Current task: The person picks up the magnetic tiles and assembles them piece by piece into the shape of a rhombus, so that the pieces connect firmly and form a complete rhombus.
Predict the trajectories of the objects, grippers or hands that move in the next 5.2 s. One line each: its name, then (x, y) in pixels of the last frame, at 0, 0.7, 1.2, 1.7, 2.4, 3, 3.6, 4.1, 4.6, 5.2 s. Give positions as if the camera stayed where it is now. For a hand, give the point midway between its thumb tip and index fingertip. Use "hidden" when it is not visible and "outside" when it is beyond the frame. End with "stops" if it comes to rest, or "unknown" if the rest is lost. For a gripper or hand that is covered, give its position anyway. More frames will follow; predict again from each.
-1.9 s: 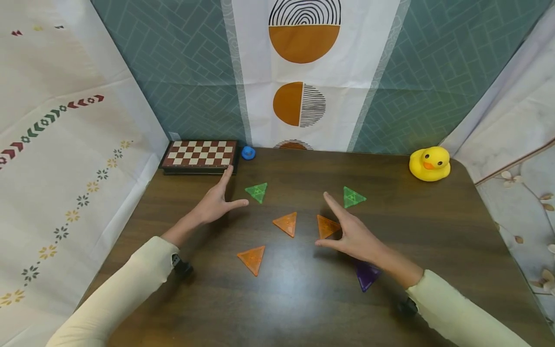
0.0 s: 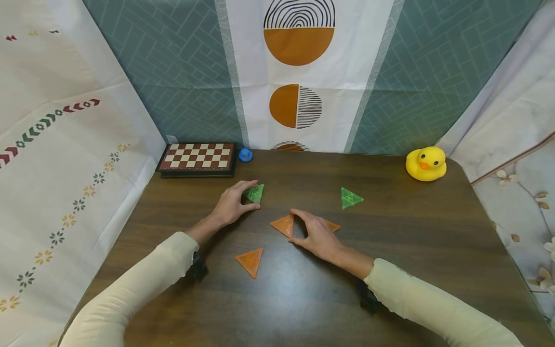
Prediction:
green triangular magnetic tile: (255, 193) (254, 193) (254, 196) (258, 196) (277, 208) (281, 212) stops
left hand: (256, 194) (253, 190) (250, 190) (254, 191) (274, 203) (278, 208) (279, 211) (269, 212) (256, 235) (256, 259)

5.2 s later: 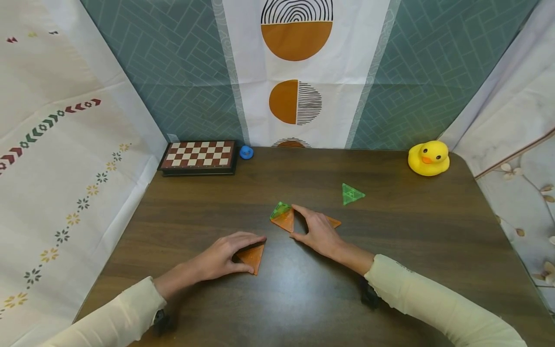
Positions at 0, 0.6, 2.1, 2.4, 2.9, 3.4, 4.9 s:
orange triangular magnetic tile: (252, 256) (252, 257) (255, 255) (260, 246) (271, 233) (279, 230) (284, 226)
left hand: (256, 256) (257, 258) (251, 249) (254, 242) (263, 230) (272, 226) (277, 221)

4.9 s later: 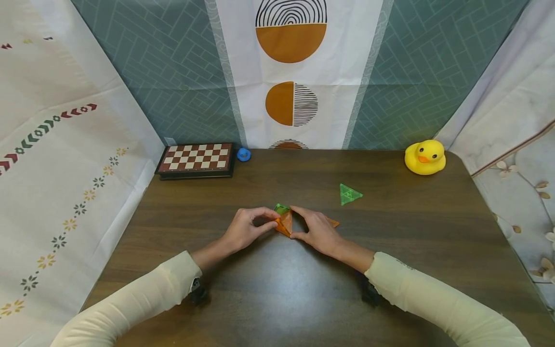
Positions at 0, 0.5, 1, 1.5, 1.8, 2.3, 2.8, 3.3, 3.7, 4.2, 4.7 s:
right hand: (287, 221) (285, 221) (280, 225) (280, 226) (281, 225) (281, 224) (281, 224) (281, 225) (281, 225) (281, 225) (297, 213)

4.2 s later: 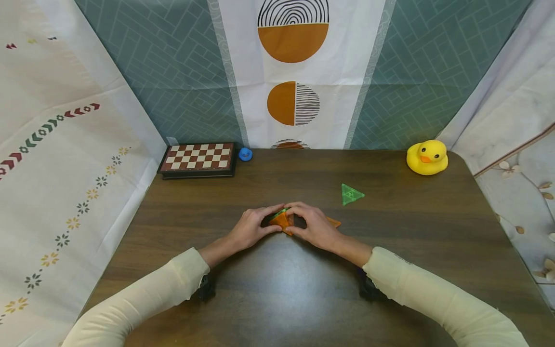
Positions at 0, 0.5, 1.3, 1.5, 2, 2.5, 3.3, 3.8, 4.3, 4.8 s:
left hand: (280, 217) (280, 218) (288, 197) (298, 201) (322, 224) stops
right hand: (283, 225) (299, 213) (347, 194) (348, 193) (346, 193) (343, 194) (346, 190) (350, 188) (349, 190) (347, 196)

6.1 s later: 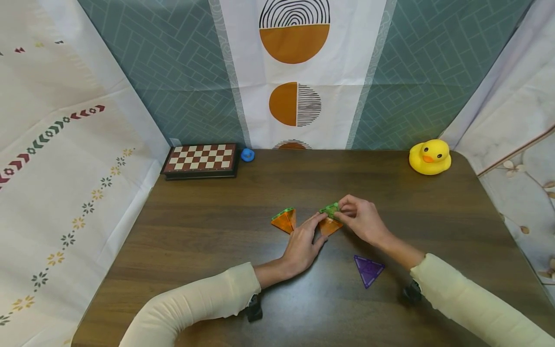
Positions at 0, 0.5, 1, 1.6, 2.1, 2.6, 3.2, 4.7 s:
purple triangular magnetic tile: (369, 270) (369, 270) (369, 270) (369, 270) (369, 270) (369, 270) (369, 270) (361, 261)
right hand: (334, 213) (333, 215) (332, 215) (332, 214) (339, 219) (356, 237) (360, 268) (365, 260)

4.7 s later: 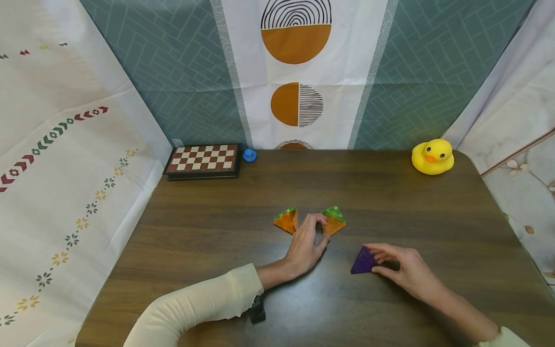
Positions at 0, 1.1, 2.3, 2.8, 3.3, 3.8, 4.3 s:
purple triangular magnetic tile: (363, 261) (356, 252) (337, 234) (337, 232) (338, 232) (340, 230) (339, 227)
right hand: (367, 260) (362, 247) (344, 231) (343, 229) (346, 219) (336, 220) (335, 221)

